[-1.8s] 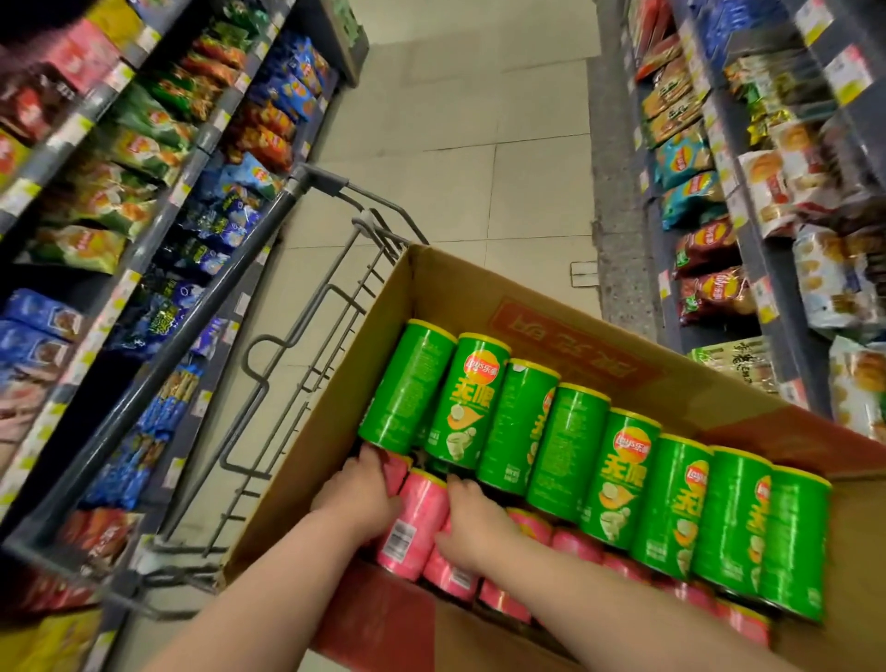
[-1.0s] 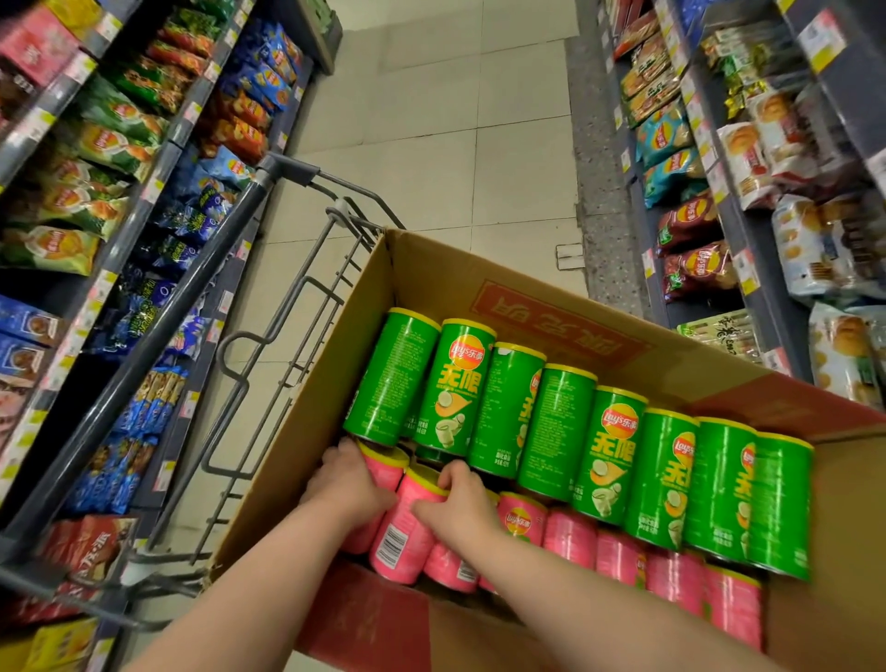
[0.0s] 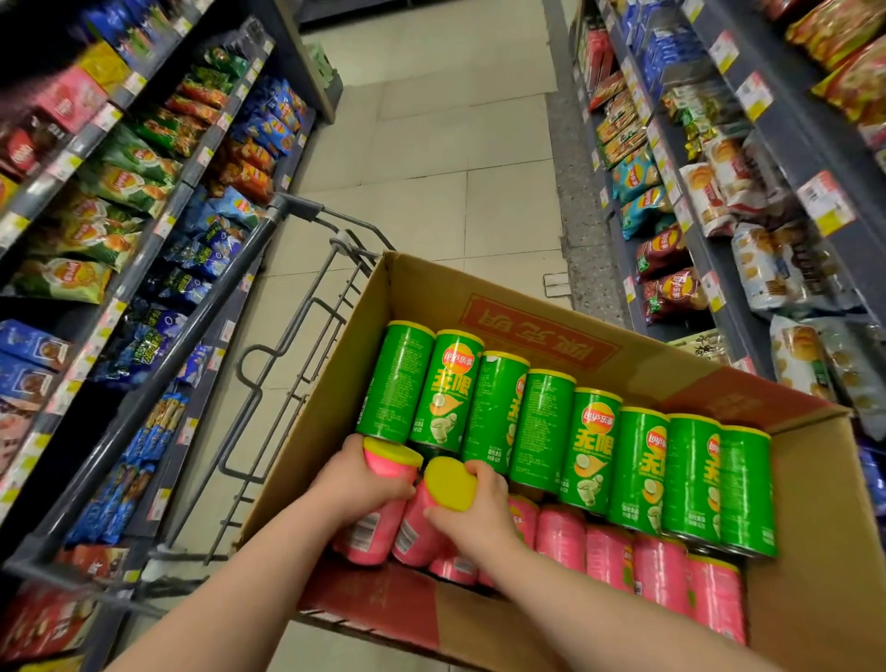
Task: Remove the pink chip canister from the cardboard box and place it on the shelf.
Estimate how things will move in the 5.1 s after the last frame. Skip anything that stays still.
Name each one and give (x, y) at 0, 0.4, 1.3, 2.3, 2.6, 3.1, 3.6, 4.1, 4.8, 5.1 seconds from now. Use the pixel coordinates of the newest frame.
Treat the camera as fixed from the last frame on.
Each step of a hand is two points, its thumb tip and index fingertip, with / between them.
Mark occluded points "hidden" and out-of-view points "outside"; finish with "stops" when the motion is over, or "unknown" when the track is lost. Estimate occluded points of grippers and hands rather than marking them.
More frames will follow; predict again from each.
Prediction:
pink chip canister: (375, 502) (386, 511) outside hidden hidden hidden hidden hidden hidden hidden
pink chip canister: (432, 511) (469, 516) outside hidden hidden hidden hidden hidden hidden hidden
left hand: (416, 490)/(375, 449) (427, 484)/(397, 458) outside unknown
right hand: (426, 508)/(463, 460) (460, 486)/(501, 453) outside unknown

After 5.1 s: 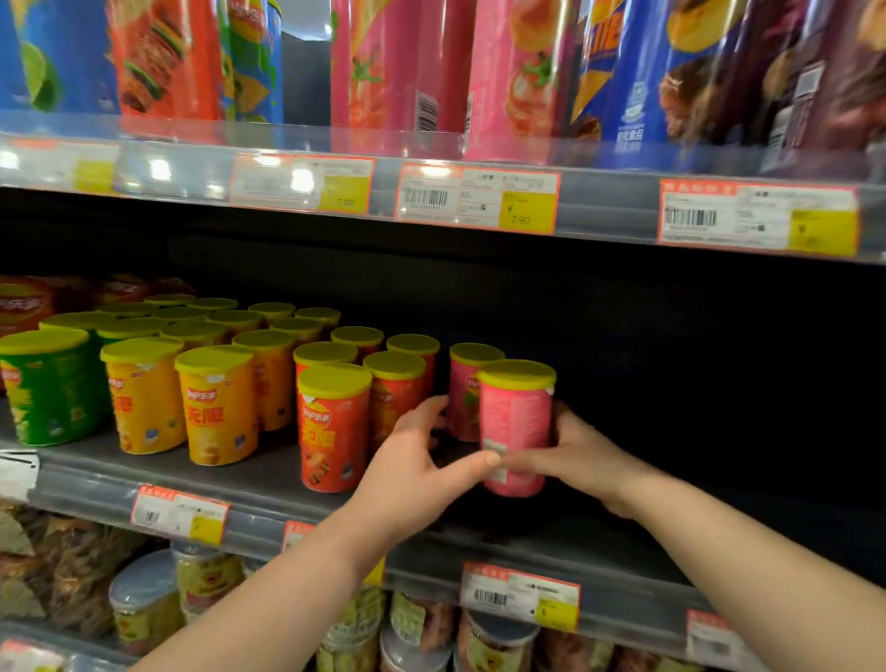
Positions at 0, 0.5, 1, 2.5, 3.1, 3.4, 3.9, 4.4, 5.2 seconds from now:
pink chip canister: (515, 428) (538, 402) (544, 400) (519, 412) stops
left hand: (498, 456)/(456, 392) (456, 494)/(437, 481) (458, 493)/(441, 476) (256, 634)/(252, 583) outside outside outside outside outside
right hand: (493, 465)/(510, 401) (525, 437)/(555, 396) (515, 432)/(556, 404) (357, 564)/(370, 523) outside outside outside outside outside

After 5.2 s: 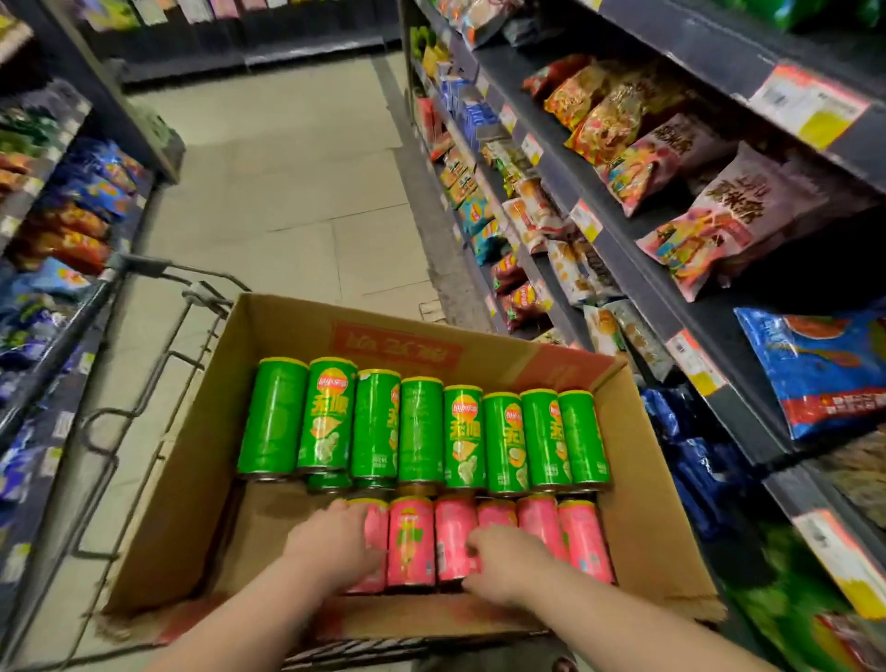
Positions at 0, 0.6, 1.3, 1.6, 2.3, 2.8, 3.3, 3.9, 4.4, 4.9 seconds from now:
pink chip canister: (367, 545) (358, 549) (353, 548) (364, 551) (479, 519) outside hidden hidden hidden hidden
pink chip canister: (411, 542) (401, 541) (404, 548) (422, 541) (537, 536) outside hidden hidden hidden hidden
left hand: (384, 541)/(370, 511) (370, 557)/(354, 537) (383, 529)/(365, 548) (383, 526)/(368, 554) (505, 528)/(494, 520) outside unknown
right hand: (468, 574)/(471, 548) (396, 565)/(413, 549) (385, 539)/(437, 528) (411, 516)/(428, 529) (530, 530)/(562, 525) outside unknown

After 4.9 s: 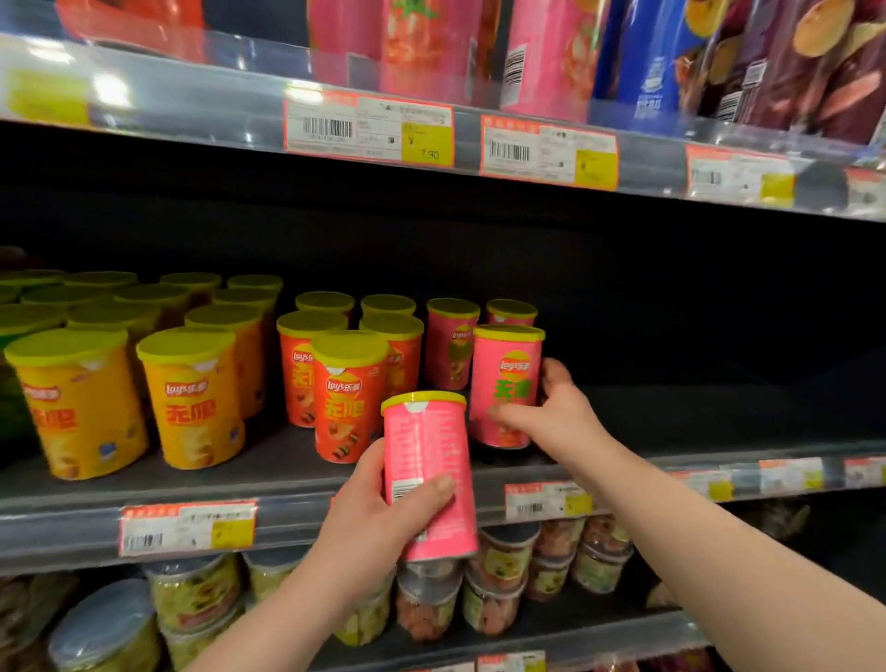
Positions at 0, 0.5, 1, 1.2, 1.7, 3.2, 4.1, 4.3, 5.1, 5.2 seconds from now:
pink chip canister: (429, 475) (424, 465) (447, 453) (467, 433) (526, 376) (505, 348) (504, 340) stops
pink chip canister: (504, 387) (460, 358) (446, 346) stops
left hand: (461, 482)/(427, 439) (448, 480)/(405, 424) (475, 463)/(417, 414) (499, 443)/(436, 395) (563, 389)/(513, 319) (519, 440)/(482, 427) (504, 433)/(476, 428) (505, 429)/(485, 428) (547, 615)/(517, 575) outside/(522, 634)
right hand: (486, 411)/(520, 362) (440, 388)/(466, 352) (432, 368)/(457, 342) (438, 372)/(461, 339) (542, 420)/(498, 361) (492, 382)/(510, 347) (512, 400)/(524, 376) (524, 414)/(534, 395) (581, 616)/(570, 577) outside/(582, 625)

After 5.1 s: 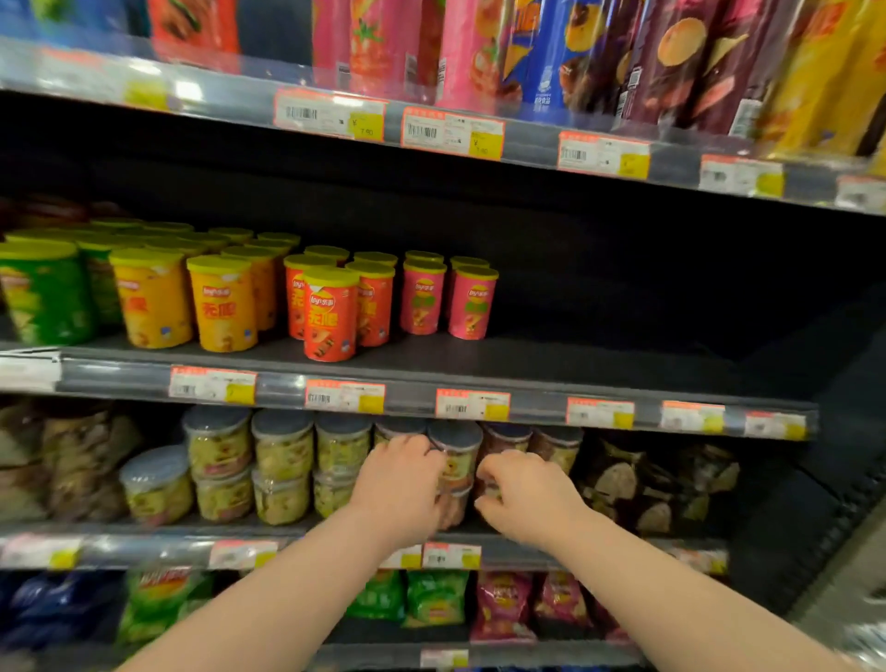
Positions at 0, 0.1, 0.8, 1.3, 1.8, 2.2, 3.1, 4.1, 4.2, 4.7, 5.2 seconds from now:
left hand: (450, 486)/(437, 463) (452, 530)/(433, 503) outside outside outside outside outside outside outside outside outside
right hand: (475, 490)/(478, 471) (480, 531)/(481, 504) outside outside outside outside outside outside outside outside outside

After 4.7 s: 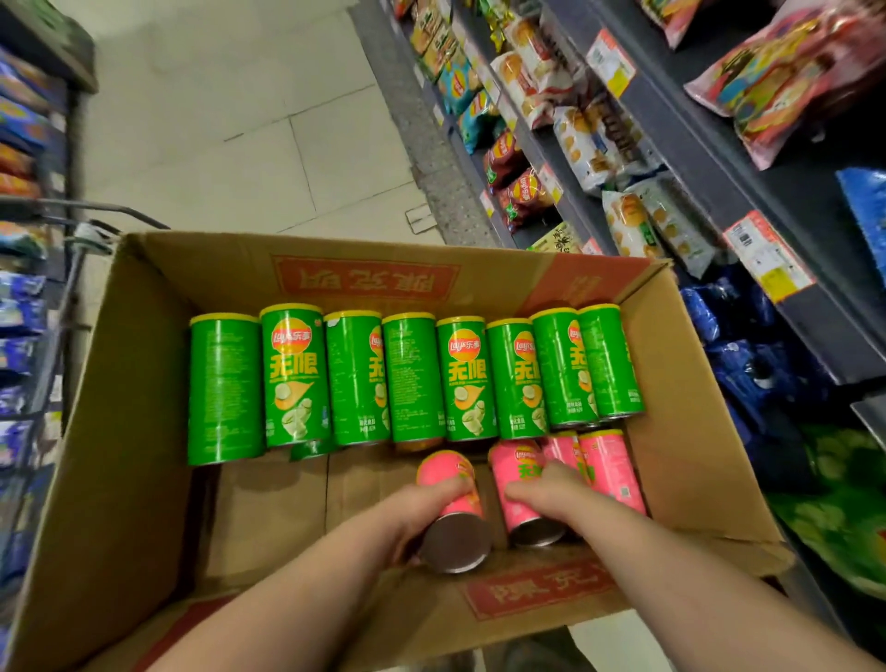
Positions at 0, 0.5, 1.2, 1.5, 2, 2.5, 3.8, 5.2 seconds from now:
pink chip canister: (450, 510) (432, 520) (452, 537) (474, 638) outside hidden hidden hidden
pink chip canister: (526, 492) (533, 498) (584, 567) outside outside hidden hidden hidden
left hand: (466, 476)/(451, 508) (451, 487)/(431, 516) (492, 545)/(455, 503) outside/(491, 571) outside unknown
right hand: (505, 489)/(526, 478) (505, 496)/(555, 468) (549, 560)/(619, 514) outside/(671, 644) outside unknown

